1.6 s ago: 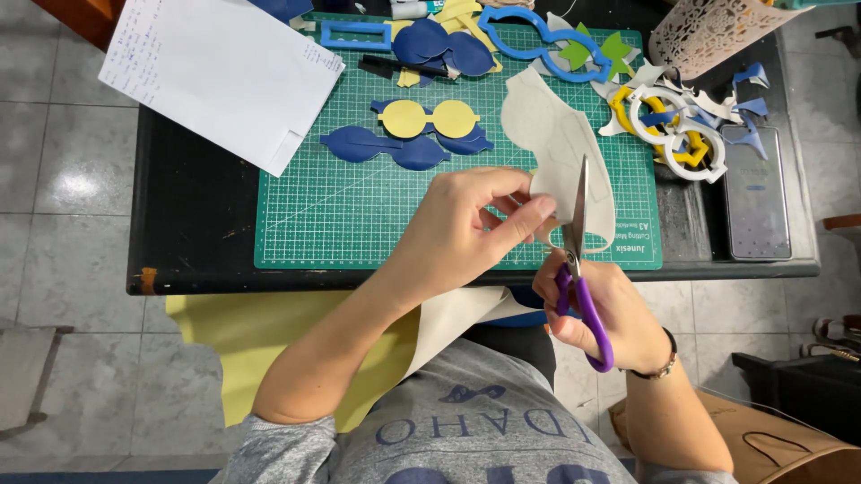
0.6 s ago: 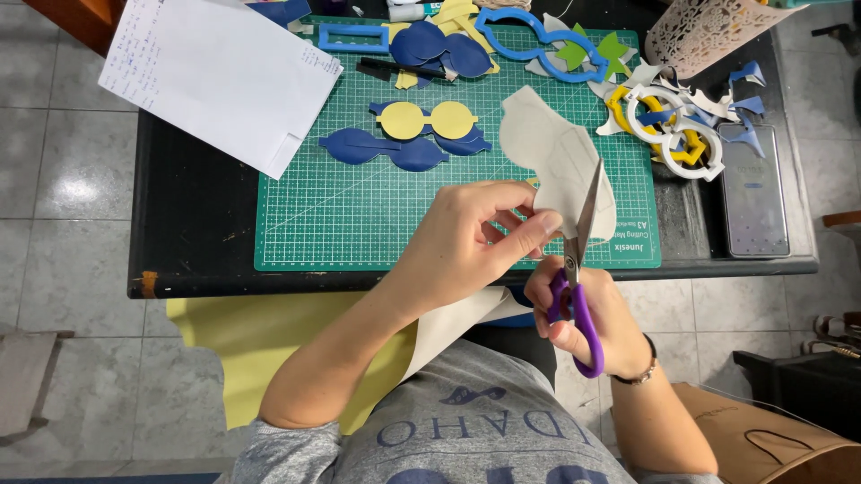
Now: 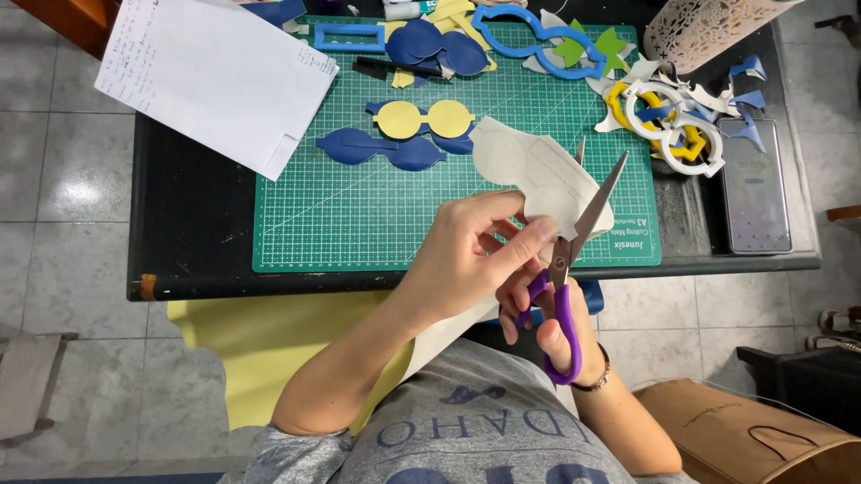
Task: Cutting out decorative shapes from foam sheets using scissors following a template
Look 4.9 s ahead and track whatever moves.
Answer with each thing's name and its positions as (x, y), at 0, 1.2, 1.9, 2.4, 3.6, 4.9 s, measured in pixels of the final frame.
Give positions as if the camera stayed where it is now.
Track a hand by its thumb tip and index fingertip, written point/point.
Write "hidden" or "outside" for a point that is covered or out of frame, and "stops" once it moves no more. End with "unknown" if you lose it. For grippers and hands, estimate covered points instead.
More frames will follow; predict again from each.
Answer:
white-backed yellow foam sheet piece: (545, 175) (550, 175) (558, 170) (569, 178) (586, 198) (576, 196)
left hand: (550, 226)/(533, 248) (548, 224)/(524, 246) (544, 223)/(534, 242) (543, 225)/(539, 240) (546, 234)/(543, 245) (555, 222)/(554, 223)
right hand: (550, 330)/(514, 311) (543, 333)/(535, 318) (547, 333)/(540, 319) (546, 340)/(531, 313) (556, 346)/(556, 318) (539, 332)/(537, 319)

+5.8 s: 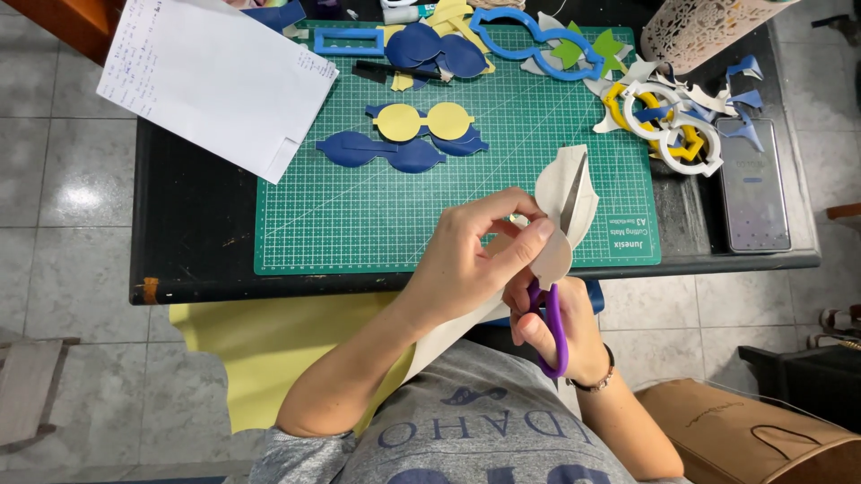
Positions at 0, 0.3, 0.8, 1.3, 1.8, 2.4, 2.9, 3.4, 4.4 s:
purple-handled scissors: (552, 285) (549, 286) (550, 271) (550, 272) (552, 273) (557, 290) (565, 259) (566, 270) (567, 276)
white-backed yellow foam sheet piece: (566, 198) (564, 200) (563, 202) (562, 207) (563, 207) (564, 212) (572, 233) (517, 277) (524, 272)
small yellow foam bow cutout: hidden hidden (565, 239) (568, 243) (566, 240) (559, 243) (550, 250) (543, 249) (547, 239)
left hand: (546, 231)/(545, 237) (552, 224)/(548, 221) (547, 211)/(545, 217) (543, 220)/(546, 224) (538, 215)/(541, 222) (545, 224)/(547, 231) (541, 233)/(539, 244) (537, 230)/(532, 241) (544, 218)/(547, 228)
right hand: (521, 322)/(520, 313) (517, 318)/(518, 311) (530, 321)/(509, 306) (540, 331)/(508, 305) (538, 322)/(514, 312) (542, 325)/(517, 304) (552, 332)/(528, 310) (553, 333)/(547, 326) (547, 343)/(545, 325)

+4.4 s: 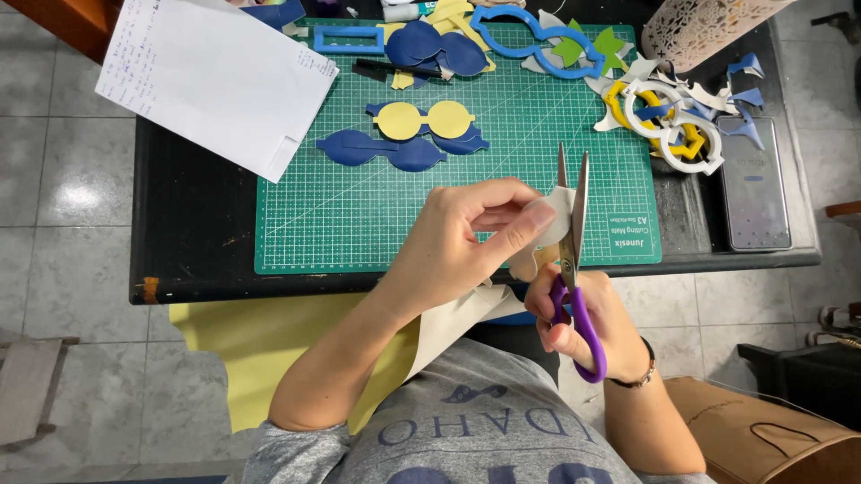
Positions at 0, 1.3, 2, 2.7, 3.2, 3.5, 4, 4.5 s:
purple-handled scissors: (568, 273) (585, 279) (547, 241) (598, 210) (651, 219) (646, 230) (640, 201) (656, 206)
white-backed yellow foam sheet piece: (525, 269) (498, 282) (483, 267) (523, 216) (523, 216) (523, 216) (554, 229) (528, 226)
small yellow foam bow cutout: (548, 235) (542, 251) (535, 230) (417, 114) (401, 155) stops
left hand: (544, 214)/(547, 225) (544, 228)/(529, 252) (538, 179)/(543, 196) (403, 106)/(392, 116) (494, 205)/(460, 191) (539, 241)/(511, 218) (538, 244)/(520, 241) (592, 328)/(572, 322)
right hand: (548, 340)/(545, 322) (562, 346)/(582, 322) (521, 269)/(514, 277) (574, 233)/(560, 251) (627, 233)/(607, 254) (602, 243)/(601, 262) (584, 219)/(609, 232) (584, 218)/(620, 231)

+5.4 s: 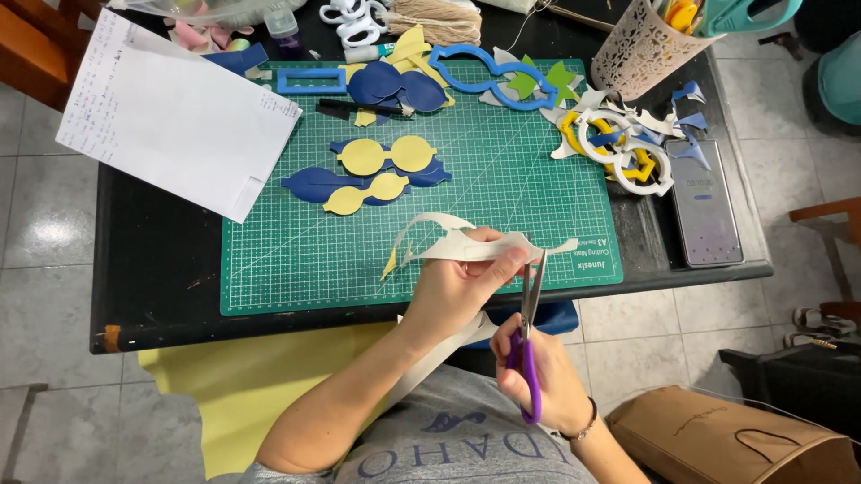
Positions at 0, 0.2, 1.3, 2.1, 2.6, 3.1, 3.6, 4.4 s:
purple-handled scissors: (526, 331) (528, 318) (549, 266) (576, 251) (521, 358) (499, 337) stops
white-backed yellow foam sheet piece: (464, 246) (466, 250) (457, 253) (478, 234) (467, 226) stops
tiny yellow foam offcut: (564, 247) (569, 252) (547, 223) (587, 170) stops
left hand: (522, 256)/(529, 256) (527, 262)/(530, 264) (483, 293)/(475, 269) (491, 278)/(487, 256) (480, 264)/(480, 269) (480, 273)/(480, 281) (483, 277)/(480, 284) (483, 279)/(485, 284)
right hand: (500, 375)/(505, 361) (504, 360)/(507, 346) (524, 291)/(550, 281) (507, 274)/(542, 281) (510, 400)/(516, 394) (482, 374)/(493, 375) stops

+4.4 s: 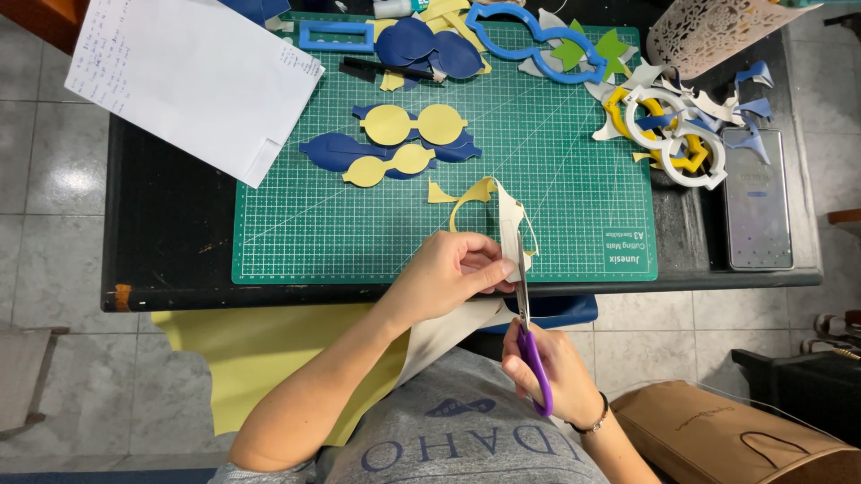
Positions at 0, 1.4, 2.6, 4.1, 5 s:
purple-handled scissors: (525, 324) (528, 324) (530, 322) (536, 321) (547, 309)
white-backed yellow foam sheet piece: (506, 215) (510, 215) (511, 215) (519, 215) (505, 240)
narrow white foam strip: hidden (516, 259) (518, 273) (508, 286) (479, 283)
left hand: (513, 268)/(513, 274) (516, 266)/(512, 269) (517, 259)/(512, 262) (518, 263)/(515, 259) (503, 278)/(474, 232)
right hand: (503, 361)/(513, 366) (503, 360)/(515, 366) (503, 360)/(517, 364) (516, 358)/(526, 358) (548, 364)/(557, 352)

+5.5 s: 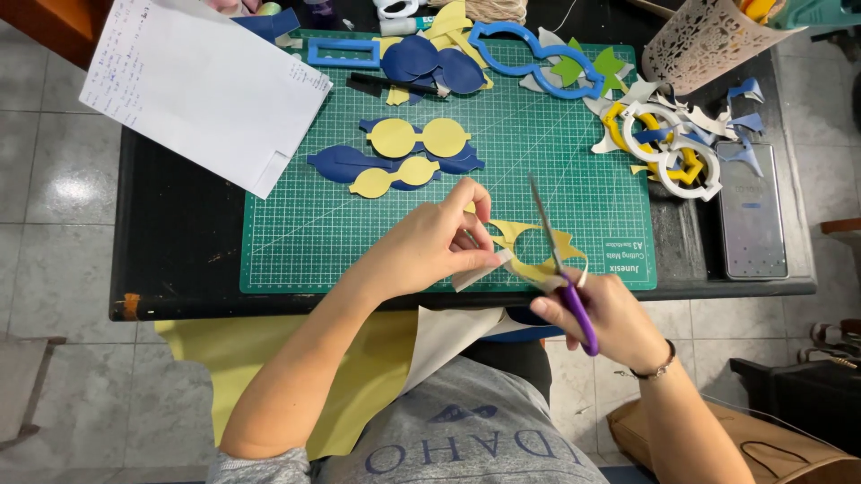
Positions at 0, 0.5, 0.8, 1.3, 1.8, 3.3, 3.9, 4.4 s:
purple-handled scissors: (564, 277) (559, 233) (614, 187) (587, 217) (572, 249) (548, 303) stops
white-backed yellow foam sheet piece: (535, 251) (507, 232) (559, 189) (695, 118) stops
narrow white foam strip: (480, 272) (439, 273) (441, 292) (507, 273) (512, 257) (556, 210) (559, 213) (559, 216)
left hand: (499, 263)/(485, 221) (442, 255)/(444, 228) (447, 273)/(451, 246) (519, 269)/(523, 210) (532, 231)/(537, 172) (546, 251)/(545, 242) stops
right hand: (534, 308)/(554, 320) (551, 255)/(565, 239) (618, 208)/(629, 198) (540, 270)/(566, 256) (526, 285)/(553, 279) (516, 341)/(524, 332) (509, 341)/(526, 331) (512, 341)/(530, 340)

